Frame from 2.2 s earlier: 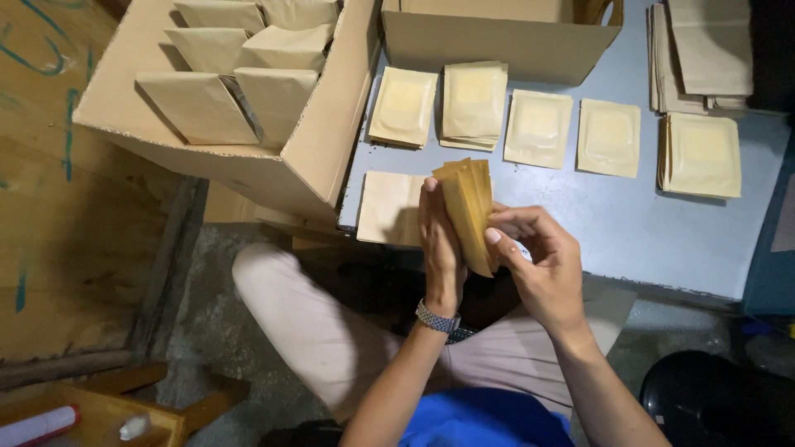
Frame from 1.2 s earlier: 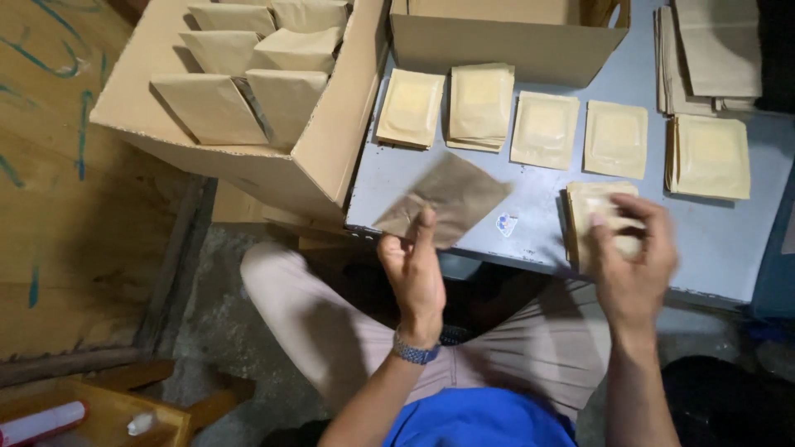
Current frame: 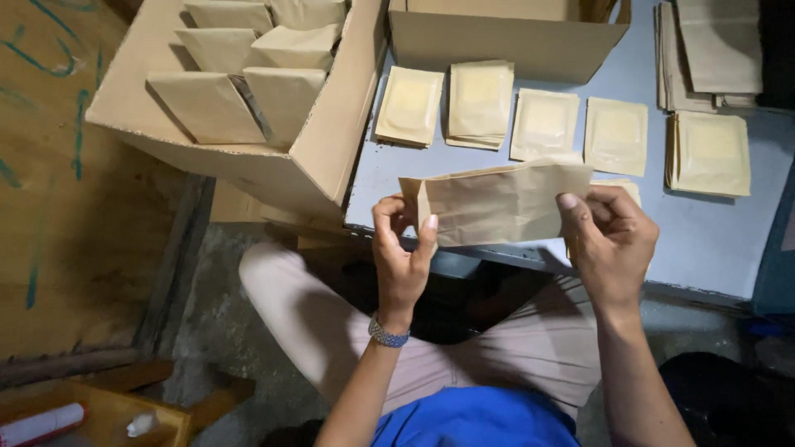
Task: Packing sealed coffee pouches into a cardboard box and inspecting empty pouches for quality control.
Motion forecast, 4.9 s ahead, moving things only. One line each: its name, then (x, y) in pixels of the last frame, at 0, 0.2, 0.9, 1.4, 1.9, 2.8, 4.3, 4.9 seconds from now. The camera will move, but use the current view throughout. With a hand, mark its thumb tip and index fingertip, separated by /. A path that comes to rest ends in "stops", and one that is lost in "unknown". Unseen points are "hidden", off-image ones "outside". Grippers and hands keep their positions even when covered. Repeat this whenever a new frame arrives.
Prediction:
brown paper bag: (494, 205) (487, 201) (492, 220) (508, 225) (501, 212) (432, 197) (482, 214) (508, 221)
left hand: (429, 217)/(413, 208) (415, 213)/(405, 207) (410, 201)/(407, 184) (433, 193)/(431, 191) (444, 194)/(428, 163) (398, 201)/(415, 178) (439, 230)/(458, 218) (426, 200)/(451, 185)
right hand: (564, 195)/(576, 207) (549, 210)/(557, 220) (566, 248)/(537, 239) (520, 240)/(503, 204) (503, 265)/(497, 221) (596, 221)/(648, 202) (519, 244)/(500, 239) (532, 268)/(540, 270)

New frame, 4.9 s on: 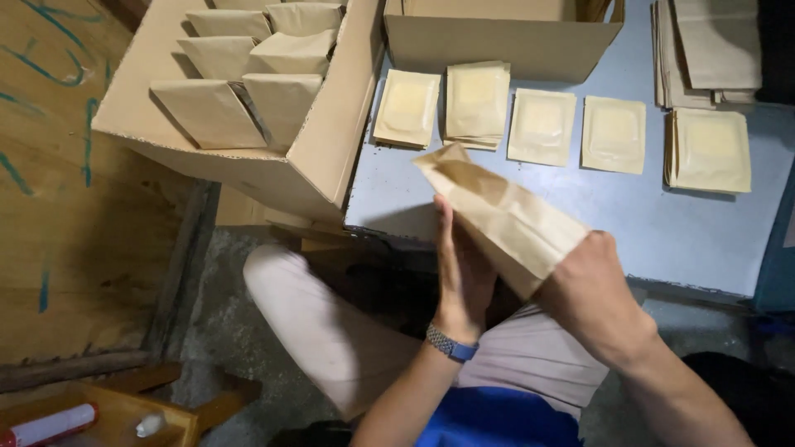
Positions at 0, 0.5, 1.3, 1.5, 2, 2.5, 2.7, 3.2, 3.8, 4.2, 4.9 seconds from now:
stack of sealed tan coffee pouches: hidden hidden (514, 271) (523, 286) (508, 265) hidden hidden hidden (466, 192) (458, 173) hidden
brown paper bag: (501, 220) (478, 211) (492, 231) (506, 238) (490, 226) (467, 201) (463, 199) (454, 190) (456, 189) (448, 147) (422, 137)
left hand: (420, 200)/(445, 186) (418, 209)/(491, 180) (440, 218)/(485, 196) (447, 221)/(497, 199) (431, 210)/(484, 182) (428, 195)/(479, 167) (427, 196)/(475, 171) (415, 188)/(466, 168) (413, 180)/(474, 154) (395, 180)/(475, 195) (403, 168)/(386, 160)
right hand: (525, 266)/(533, 268) (514, 258)/(476, 236) (545, 220)/(539, 237) (504, 175)/(500, 156) (506, 129)/(510, 124) (506, 237)/(482, 217) (502, 236)/(491, 240) (466, 206)/(485, 214) (469, 173)/(474, 162) (497, 164)/(491, 124) (459, 150)/(464, 130)

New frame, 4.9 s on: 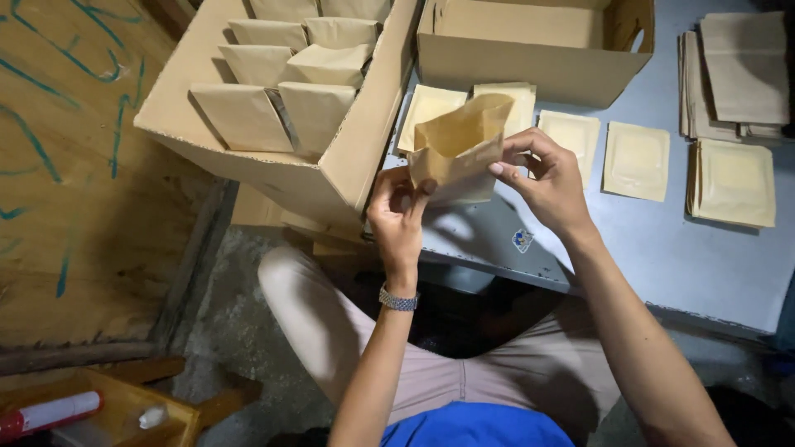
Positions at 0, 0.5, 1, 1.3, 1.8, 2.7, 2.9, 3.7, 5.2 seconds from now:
brown paper bag: (457, 154) (455, 147) (470, 159) (477, 164) (477, 170) (477, 181) (479, 193) (258, 73) (271, 156)
left hand: (437, 183)/(420, 174) (440, 184)/(424, 172) (437, 176)/(424, 172) (440, 178)/(429, 171) (438, 183)/(433, 177) (432, 178)/(452, 172) (446, 209)/(451, 182) (182, 23)/(153, 31) (257, 145)/(274, 149)
right hand: (491, 169)/(499, 149) (489, 177)/(504, 151) (506, 166)/(511, 155) (506, 173)/(518, 169) (511, 181)/(521, 172) (524, 176)/(517, 174) (518, 201)/(514, 175) (304, 35)/(338, 51) (297, 156)/(305, 156)

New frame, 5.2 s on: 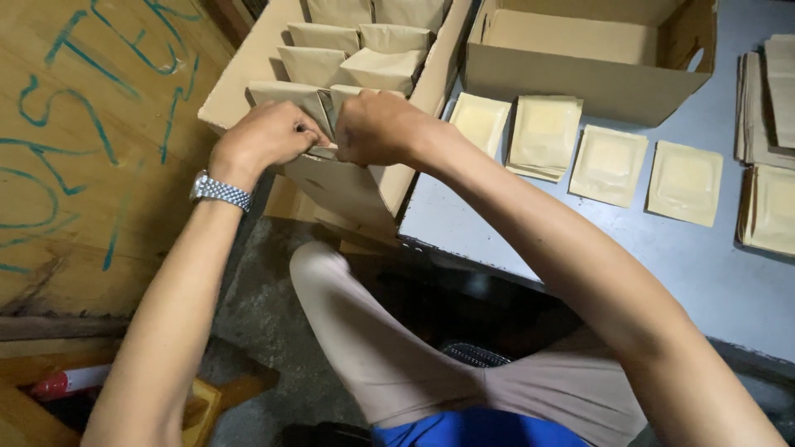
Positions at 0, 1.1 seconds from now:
left hand: (314, 140)/(328, 145) (317, 103)/(336, 107)
right hand: (349, 154)/(356, 154) (458, 119)/(445, 122)

